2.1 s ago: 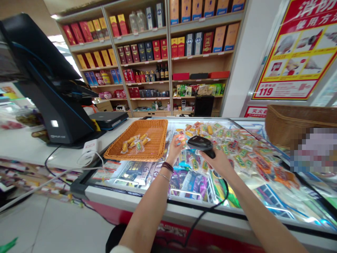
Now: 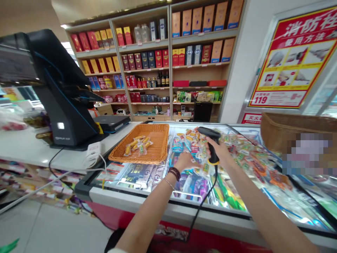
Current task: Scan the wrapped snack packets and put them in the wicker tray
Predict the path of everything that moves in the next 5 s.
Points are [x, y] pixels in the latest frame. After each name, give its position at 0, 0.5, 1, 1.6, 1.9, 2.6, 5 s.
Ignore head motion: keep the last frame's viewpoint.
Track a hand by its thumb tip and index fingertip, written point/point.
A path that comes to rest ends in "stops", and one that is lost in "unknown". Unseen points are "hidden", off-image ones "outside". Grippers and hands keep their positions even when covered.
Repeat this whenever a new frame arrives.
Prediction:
black handheld barcode scanner: [211, 139] [205, 143] [201, 145] [198, 147] [198, 148] [201, 147] [205, 142]
small clear-wrapped reddish snack packet: [197, 166] [185, 145] [181, 142] [180, 143] [180, 143] [179, 144] hidden
left hand: [201, 161]/[191, 157] [193, 149]/[187, 146] [189, 145]/[184, 143] [188, 145]/[184, 142] [187, 145]/[185, 142] [186, 144]/[183, 141] [193, 147]/[189, 145]
right hand: [204, 137]/[208, 143] [199, 143]/[202, 148] [196, 149]/[201, 156] [195, 152]/[200, 159] [195, 152]/[200, 159] [198, 153]/[203, 160] [199, 140]/[203, 146]

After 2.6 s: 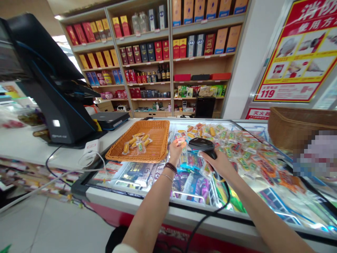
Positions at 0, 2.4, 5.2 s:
black handheld barcode scanner: [203, 146] [208, 141] [179, 130]
left hand: [187, 142]/[184, 139] [195, 145]/[190, 143] [143, 126]/[138, 123]
right hand: [201, 153]/[206, 160] [202, 139]/[206, 144] [171, 128]/[176, 133]

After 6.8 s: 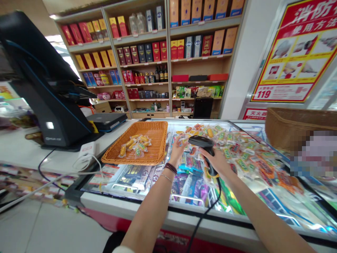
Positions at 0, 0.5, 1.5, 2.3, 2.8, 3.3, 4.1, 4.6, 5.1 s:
black handheld barcode scanner: [203, 145] [203, 145] [178, 133] [218, 140] [214, 143] [208, 144] [201, 146] [201, 138] [168, 135]
clear-wrapped yellow snack packet: hidden hidden hidden [190, 140] [184, 141] [180, 138] [179, 135] [175, 131] [134, 137]
left hand: [190, 141]/[185, 136] [189, 142]/[185, 135] [138, 124]/[136, 123] [195, 145]/[192, 142] [186, 136]/[186, 139] [181, 133]/[183, 135] [182, 134]/[181, 137] [179, 128]/[178, 132] [133, 135]/[132, 135]
right hand: [197, 149]/[203, 157] [197, 149]/[204, 159] [171, 132]/[176, 138] [212, 139]/[215, 146] [207, 142]/[210, 149] [202, 146]/[208, 154] [200, 153]/[204, 157] [195, 141]/[201, 148] [162, 135]/[167, 141]

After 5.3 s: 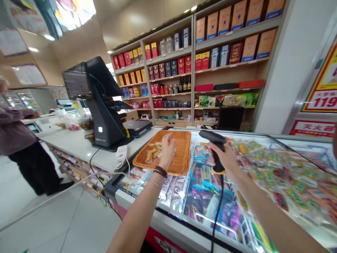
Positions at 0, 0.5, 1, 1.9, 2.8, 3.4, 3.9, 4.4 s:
black handheld barcode scanner: [215, 143] [253, 158] [235, 160] [230, 162] [202, 148] [250, 160] [238, 162] [235, 163]
clear snack packet with green label: hidden [216, 159] [206, 149] [205, 148] [158, 143] hidden hidden hidden
small red snack packet: hidden hidden hidden hidden hidden [218, 171] [210, 159] [209, 158]
left hand: [174, 140]/[174, 134] [223, 166]/[217, 161] [208, 149]/[208, 151] [207, 146]/[207, 147] [162, 142]/[159, 141] [230, 181]/[218, 172] [219, 160]/[214, 156] [216, 160]/[212, 153]
right hand: [207, 142]/[211, 150] [245, 156]/[249, 167] [229, 164]/[238, 174] [228, 169]/[235, 176] [193, 148]/[200, 154] [242, 157]/[245, 166] [232, 165]/[239, 175] [229, 169]/[240, 180]

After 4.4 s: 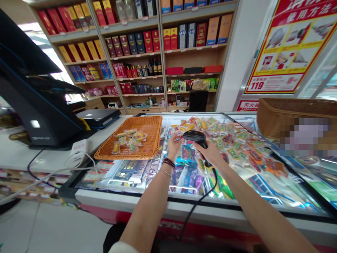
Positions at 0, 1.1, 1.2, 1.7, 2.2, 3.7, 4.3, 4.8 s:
black handheld barcode scanner: [196, 138] [173, 126] [163, 127] [191, 121] [216, 129] [197, 137] [192, 128] [171, 125]
small red snack packet: [178, 138] [146, 124] [129, 129] hidden hidden hidden hidden hidden
clear snack packet with yellow-green label: hidden hidden hidden hidden hidden [177, 135] [171, 128] hidden
left hand: [184, 139]/[181, 133] [150, 123]/[147, 121] [135, 129]/[131, 125] [150, 130]/[150, 124] unknown
right hand: [192, 143]/[200, 151] [165, 127]/[172, 133] [155, 128]/[164, 135] [183, 120]/[188, 126] [209, 127]/[212, 135] [193, 141]/[199, 149] [185, 129]/[190, 136] [164, 126]/[170, 131]

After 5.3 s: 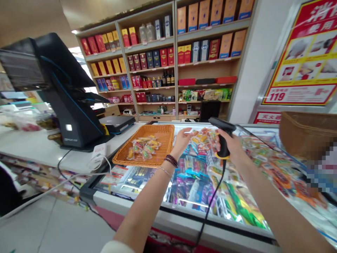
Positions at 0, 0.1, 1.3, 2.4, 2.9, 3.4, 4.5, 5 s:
black handheld barcode scanner: [221, 136] [232, 135] hidden [209, 149] [199, 135] [199, 133] [212, 143] [206, 149]
clear snack packet with green label: hidden [205, 144] [188, 140] [186, 140] [167, 132] hidden hidden hidden
left hand: [194, 134]/[192, 131] [211, 150]/[207, 143] [191, 142]/[187, 141] [192, 140]/[186, 138] [171, 132]/[168, 131] [164, 131]/[162, 129] [196, 145]/[191, 150] [187, 137]/[186, 140]

